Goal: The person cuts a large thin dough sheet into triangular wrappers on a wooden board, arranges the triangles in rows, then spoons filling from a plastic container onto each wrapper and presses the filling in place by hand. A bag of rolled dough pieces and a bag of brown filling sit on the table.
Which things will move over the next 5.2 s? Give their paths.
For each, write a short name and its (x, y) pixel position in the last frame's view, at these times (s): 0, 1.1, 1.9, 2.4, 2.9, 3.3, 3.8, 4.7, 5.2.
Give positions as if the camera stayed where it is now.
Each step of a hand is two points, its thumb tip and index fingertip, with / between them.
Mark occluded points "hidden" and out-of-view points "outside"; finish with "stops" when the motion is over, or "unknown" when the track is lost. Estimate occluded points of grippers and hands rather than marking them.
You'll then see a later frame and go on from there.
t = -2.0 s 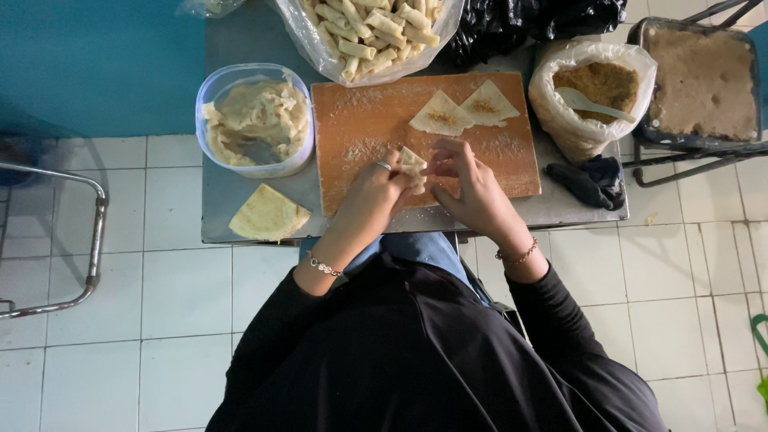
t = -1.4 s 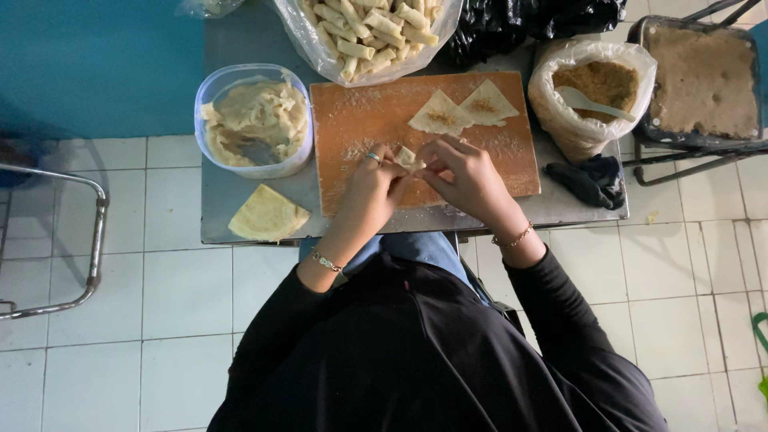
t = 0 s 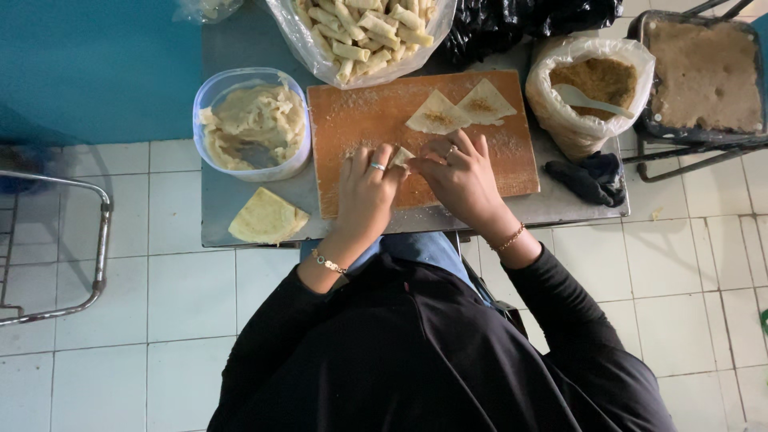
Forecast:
filled dough wrapper: (401, 158) (397, 149) (408, 89) hidden hidden hidden hidden hidden hidden
left hand: (402, 179)/(403, 170) (394, 170)/(391, 143) (385, 168)/(390, 149) (414, 125)/(401, 119) (407, 116)/(409, 115) (418, 117)/(425, 101) (430, 106)/(444, 91) (441, 134)/(437, 116) (431, 114)/(427, 111)
right hand: (420, 173)/(411, 164) (415, 160)/(400, 139) (423, 98)/(418, 85) (469, 102)/(466, 89) (454, 119)/(463, 111) (460, 114)/(467, 86) (456, 110)/(470, 68) (446, 120)/(437, 87) (446, 114)/(444, 90)

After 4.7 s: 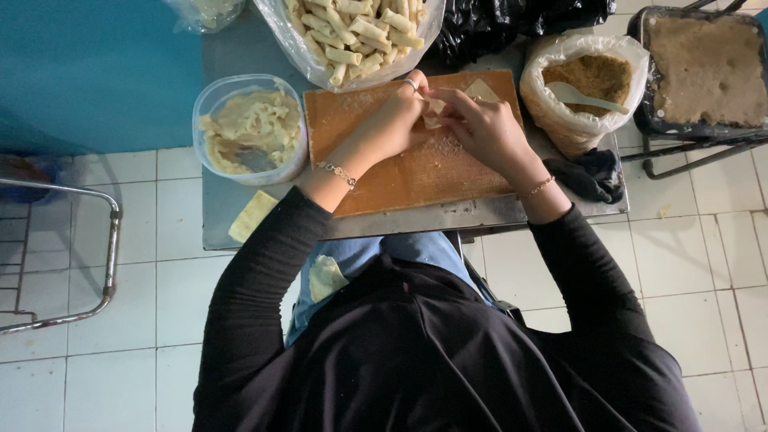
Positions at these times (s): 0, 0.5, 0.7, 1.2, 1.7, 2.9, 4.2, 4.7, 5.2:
thin bunch of triangular dough wrappers: (326, 278) (326, 278) (326, 278) (326, 278) (326, 278) (326, 278) (335, 272) (341, 268) (307, 245)
left hand: (440, 135)/(435, 117) (430, 116)/(425, 113) (425, 115)/(429, 107) (422, 113)/(421, 109) (422, 101)/(421, 99) (416, 123)/(419, 113) (332, 272)/(311, 246) (338, 270)/(336, 266) (337, 175)/(335, 165)
right hand: (444, 121)/(434, 89) (444, 116)/(441, 92) (445, 115)/(447, 107) (446, 127)/(446, 113) (446, 110)/(441, 107) (452, 111)/(435, 99) (424, 106)/(432, 103) (442, 71)/(438, 14) (504, 98)/(511, 94)

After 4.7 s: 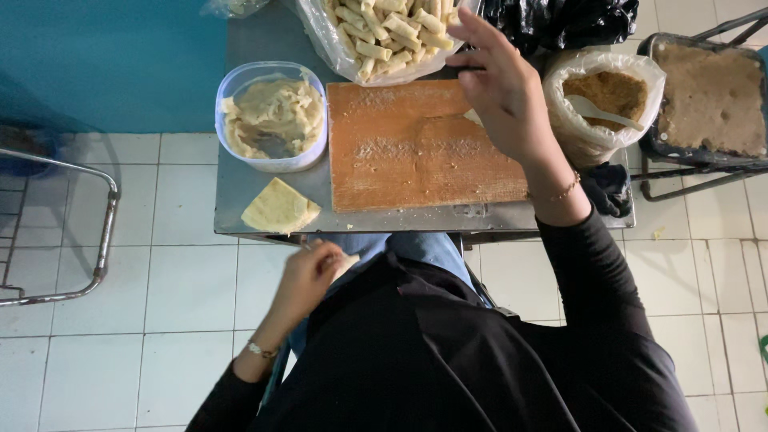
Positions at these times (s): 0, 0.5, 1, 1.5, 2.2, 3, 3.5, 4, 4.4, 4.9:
filled dough wrapper: (474, 115) (474, 115) (492, 111) (493, 110) (497, 110) (498, 105) (496, 104) (495, 105) (495, 99) (493, 95)
thin bunch of triangular dough wrappers: (342, 264) (321, 241) (284, 199) stops
left hand: (339, 265)/(337, 261) (350, 169)/(350, 159) (450, 118)/(456, 113) (460, 114)/(468, 103) (481, 101)/(485, 85) (485, 125)/(491, 115) (485, 117)/(484, 114) (478, 101)/(475, 107) (482, 104)/(484, 100) (475, 104)/(476, 101)
right hand: (465, 74)/(467, 18) (516, 108)/(524, 105) (509, 120)/(518, 116) (511, 118)/(519, 104) (505, 115)/(526, 84) (509, 122)/(518, 80) (498, 114)/(508, 92) (503, 111)/(502, 106) (496, 117)/(502, 107) (504, 108)/(497, 101)

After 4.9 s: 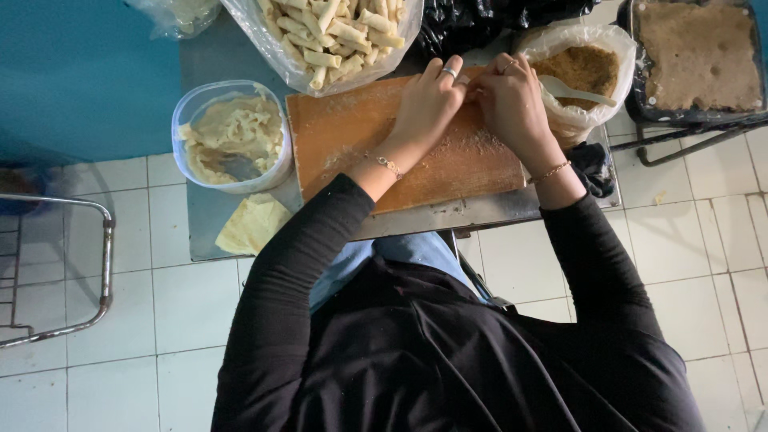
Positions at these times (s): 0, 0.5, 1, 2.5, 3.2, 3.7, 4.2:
thin bunch of triangular dough wrappers: (254, 222) (254, 222) (254, 222) (254, 222) (275, 221) (347, 184) (373, 184)
left hand: (451, 92)/(452, 89) (456, 92)/(452, 91) (448, 93)/(448, 74) (263, 224)/(244, 206) (282, 215)/(277, 208) (358, 190)/(346, 173) (405, 207)/(382, 191)
right hand: (481, 93)/(472, 87) (473, 96)/(472, 95) (478, 105)/(473, 94) (415, 119)/(397, 112) (348, 189)/(332, 165) (378, 198)/(381, 171) (401, 199)/(402, 189)

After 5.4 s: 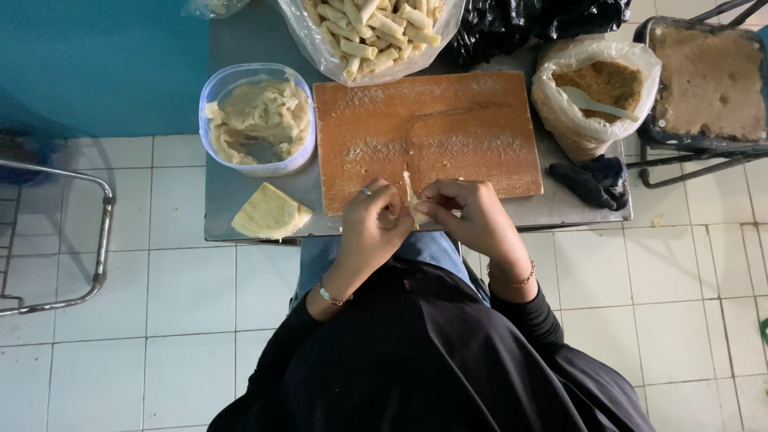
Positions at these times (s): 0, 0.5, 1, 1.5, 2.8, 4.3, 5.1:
thin bunch of triangular dough wrappers: (412, 202) (416, 197) (407, 187) (406, 197) (386, 183) (435, 160) (430, 165)
single triangular dough wrapper: hidden hidden hidden hidden (457, 177) (497, 169) (497, 169)
left hand: (406, 210)/(392, 212) (420, 202)/(411, 183) (388, 192)/(381, 167) (403, 193)/(390, 192) (364, 190)/(352, 191) (416, 163)/(431, 147) (400, 173)/(397, 162)
right hand: (420, 208)/(422, 199) (421, 202)/(420, 192) (439, 181)/(441, 181) (423, 197)/(413, 174) (480, 167)/(480, 180) (469, 159)/(469, 154) (458, 174)/(457, 157)

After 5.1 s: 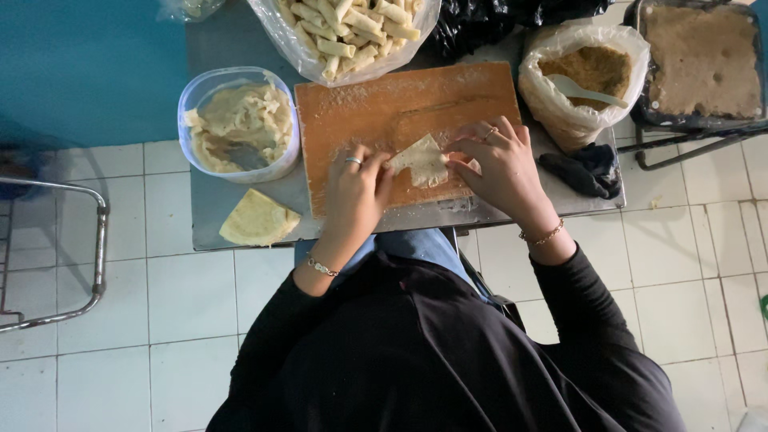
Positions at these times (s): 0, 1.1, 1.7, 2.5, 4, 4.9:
thin bunch of triangular dough wrappers: (421, 161) (418, 171) (433, 197) (438, 276) (425, 273) (433, 245)
left hand: (391, 170)/(387, 160) (378, 174)/(414, 155) (414, 208)/(434, 208) (416, 294)/(427, 293) (413, 285)/(421, 247) (420, 259)/(430, 245)
right hand: (449, 168)/(448, 152) (462, 146)/(457, 126) (452, 178)/(449, 148) (461, 277)/(446, 224) (452, 259)/(446, 255) (454, 252)/(444, 232)

